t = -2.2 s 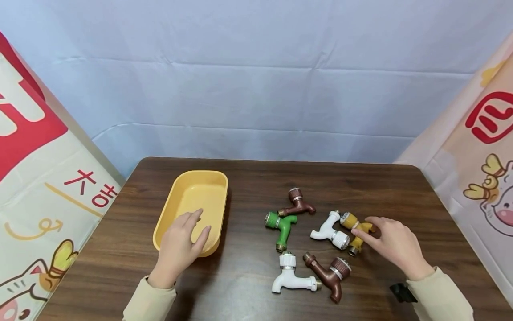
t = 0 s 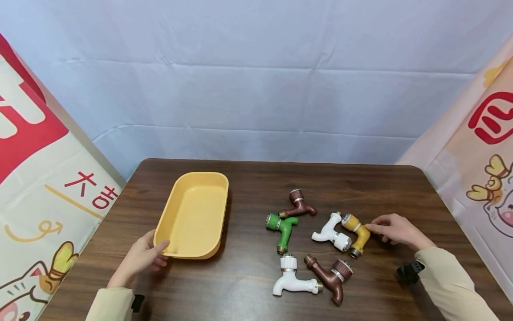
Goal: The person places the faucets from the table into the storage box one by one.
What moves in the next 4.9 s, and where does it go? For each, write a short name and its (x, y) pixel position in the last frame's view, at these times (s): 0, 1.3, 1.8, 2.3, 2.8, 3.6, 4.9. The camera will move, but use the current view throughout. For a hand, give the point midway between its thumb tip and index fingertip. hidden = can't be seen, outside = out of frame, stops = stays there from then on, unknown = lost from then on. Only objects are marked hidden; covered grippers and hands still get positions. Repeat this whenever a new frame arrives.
yellow faucet: (360, 232) (364, 230) (365, 223) (362, 216) (357, 209) (345, 201) (325, 194)
right hand: (373, 226) (380, 223) (382, 214) (380, 208) (374, 201) (361, 191) (341, 183)

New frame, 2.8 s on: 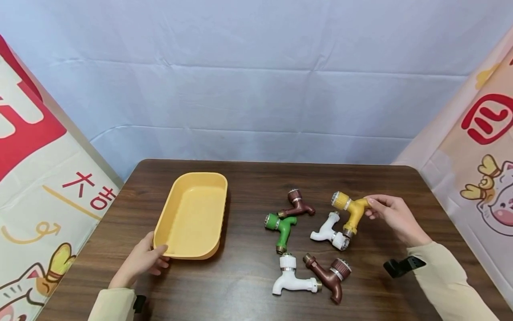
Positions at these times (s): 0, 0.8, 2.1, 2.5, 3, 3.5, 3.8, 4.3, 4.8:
yellow faucet: (354, 208) (343, 201) (324, 193) (318, 192) (312, 191) (303, 187) (299, 186) (292, 183) (284, 182)
right hand: (371, 200) (359, 191) (339, 183) (334, 181) (327, 180) (319, 177) (314, 175) (307, 172) (299, 171)

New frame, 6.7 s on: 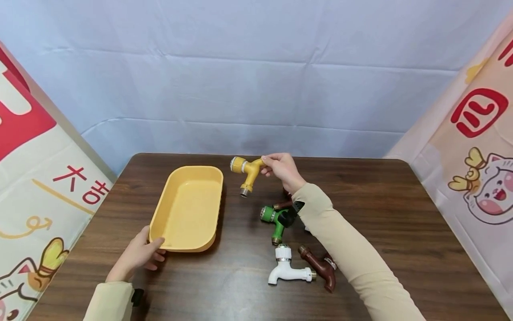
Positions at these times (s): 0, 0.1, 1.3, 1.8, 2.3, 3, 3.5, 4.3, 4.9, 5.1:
yellow faucet: (251, 169) (247, 169) (226, 169) (220, 173) (214, 174) (205, 178) (199, 179) (197, 187) (197, 192) (197, 193)
right hand: (266, 159) (263, 159) (242, 159) (236, 163) (231, 164) (221, 168) (216, 169) (212, 178) (209, 184) (208, 186)

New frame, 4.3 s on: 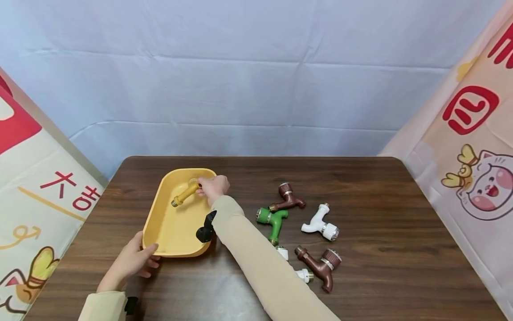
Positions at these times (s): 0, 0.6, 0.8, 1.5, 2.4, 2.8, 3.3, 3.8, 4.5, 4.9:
yellow faucet: (190, 190) (190, 196) (191, 196) (197, 203) stops
right hand: (205, 181) (203, 186) (202, 188) (202, 185) (206, 183) (210, 182) (216, 183) (227, 187) (248, 190) (260, 191)

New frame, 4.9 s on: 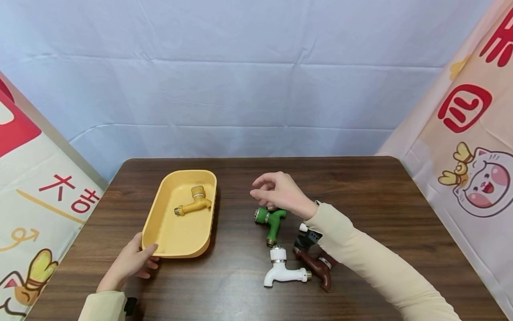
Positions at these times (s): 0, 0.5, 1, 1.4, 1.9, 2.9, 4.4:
white faucet: (305, 227) (305, 227) (305, 227) (305, 227) (305, 227) (305, 227) (316, 221)
right hand: (257, 191) (269, 194) (282, 199) (292, 200) (304, 203) (322, 211) (327, 227)

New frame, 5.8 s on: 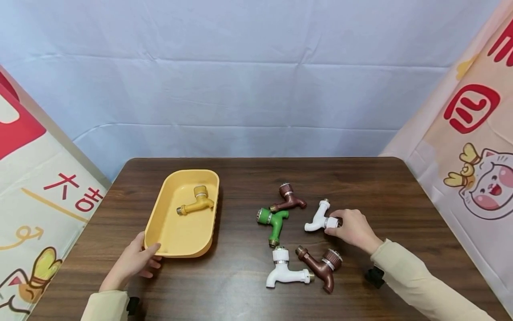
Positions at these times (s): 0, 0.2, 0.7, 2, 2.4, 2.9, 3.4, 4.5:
white faucet: (321, 220) (322, 219) (323, 214) (320, 209) (316, 207) (311, 205) (307, 202) (291, 195)
right hand: (334, 224) (335, 221) (336, 217) (335, 213) (332, 212) (328, 208) (323, 204) (306, 198)

